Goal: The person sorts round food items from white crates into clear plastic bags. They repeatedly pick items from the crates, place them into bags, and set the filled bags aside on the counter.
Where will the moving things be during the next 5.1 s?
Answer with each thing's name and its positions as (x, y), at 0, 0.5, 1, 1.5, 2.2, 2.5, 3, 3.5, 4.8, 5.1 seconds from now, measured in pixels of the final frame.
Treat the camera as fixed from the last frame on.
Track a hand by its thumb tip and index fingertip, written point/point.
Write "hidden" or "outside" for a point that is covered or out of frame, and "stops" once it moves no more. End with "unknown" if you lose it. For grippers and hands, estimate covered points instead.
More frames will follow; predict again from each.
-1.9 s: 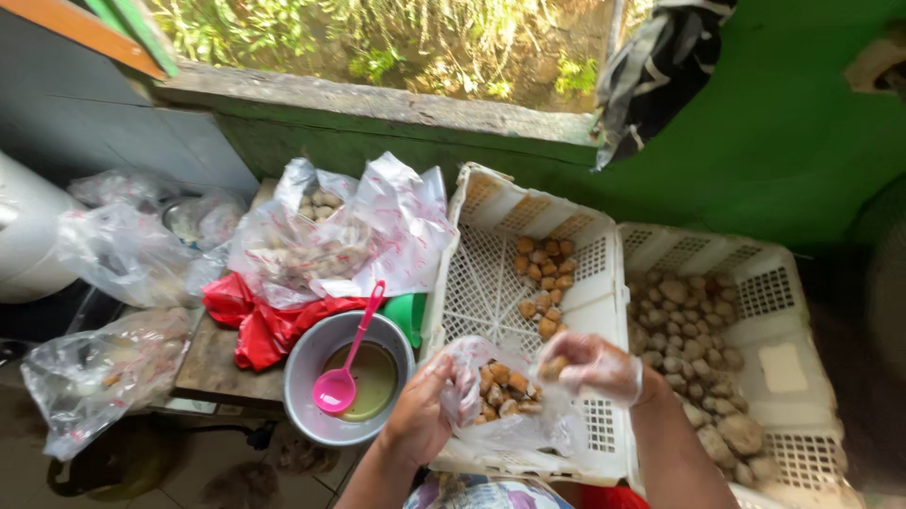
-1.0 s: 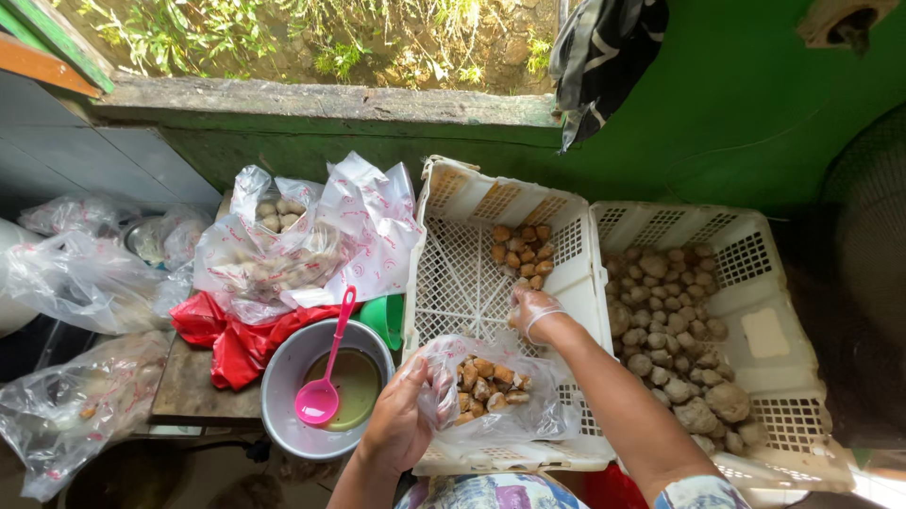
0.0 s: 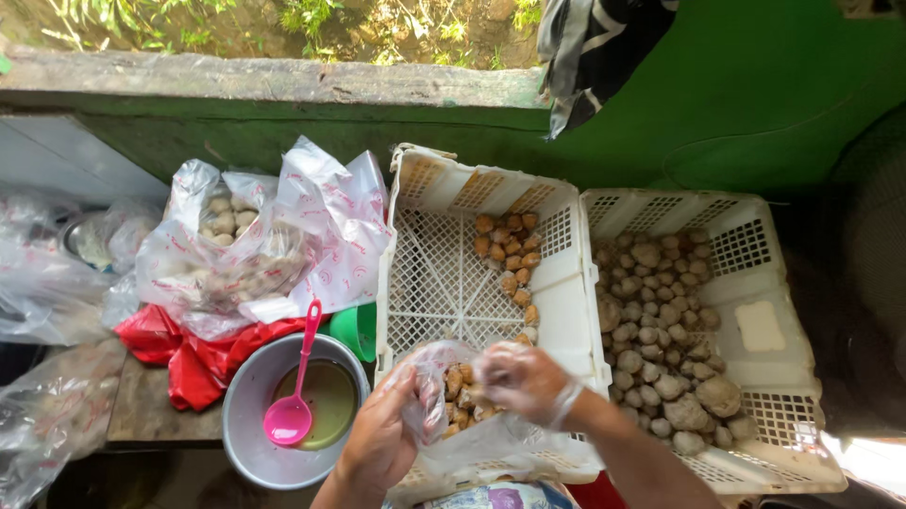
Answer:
clear plastic bag of brown food pieces: (464, 404) (478, 395) (469, 400) (477, 397) (479, 397) (479, 396) (478, 392) (482, 405) (466, 401) (473, 400)
pale brown food piece: hidden hidden hidden hidden hidden hidden hidden (529, 340) (506, 362) hidden
left hand: (411, 372)/(435, 358) (412, 361)/(437, 346) (414, 360)/(438, 346) (413, 355)/(441, 342) (413, 354)/(440, 343) (417, 354)/(440, 343) (420, 350)/(444, 338) (431, 366)/(441, 378) (408, 358)/(436, 348) (408, 359)/(436, 350)
right hand: (489, 386)/(493, 387) (508, 290)/(498, 280) (504, 402)/(486, 377) (514, 307)/(505, 298) (504, 325)/(495, 321) (526, 311)/(522, 309) (518, 335)/(512, 319) (533, 312)/(518, 301) (519, 348)/(512, 343) (541, 316)/(537, 311)

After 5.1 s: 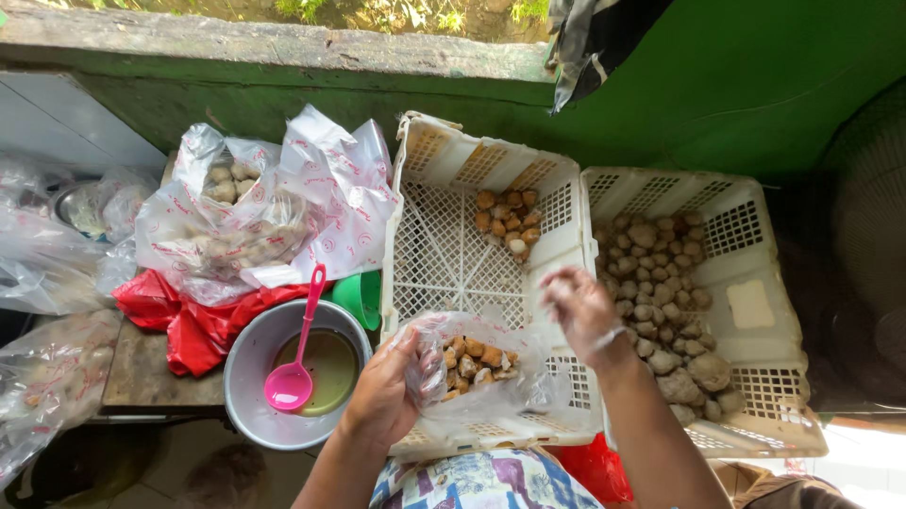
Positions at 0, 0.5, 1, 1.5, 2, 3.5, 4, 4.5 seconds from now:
clear plastic bag of brown food pieces: (476, 369) (478, 367) (467, 363) (458, 358) (464, 365) (478, 371) stops
handful of brown fried pieces: hidden hidden hidden hidden hidden (494, 223) (496, 350) hidden
left hand: (412, 329)/(440, 321) (410, 325)/(435, 326) (406, 318)/(428, 316) (412, 307)/(428, 306) (398, 325)/(433, 312) (415, 340)/(444, 321) (403, 348)/(429, 320) (400, 348)/(428, 323)
right hand: (543, 292)/(538, 288) (510, 270)/(504, 265) (513, 240)/(513, 230) (490, 353)/(476, 338) (507, 345)/(503, 336) (496, 238)/(494, 224) (503, 352)/(483, 336) (479, 240)/(469, 232)

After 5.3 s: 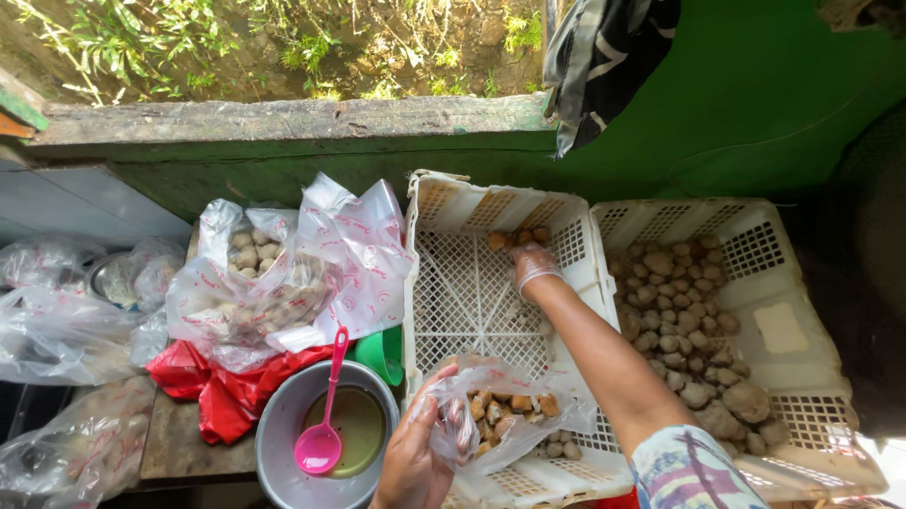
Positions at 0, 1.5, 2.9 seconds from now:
clear plastic bag of brown food pieces: (503, 417) (478, 416) (497, 411)
left hand: (429, 400)/(453, 368) (419, 386)/(447, 359) (412, 392)/(440, 365)
right hand: (512, 267)/(514, 254) (506, 420)/(487, 400) (492, 245)/(485, 239)

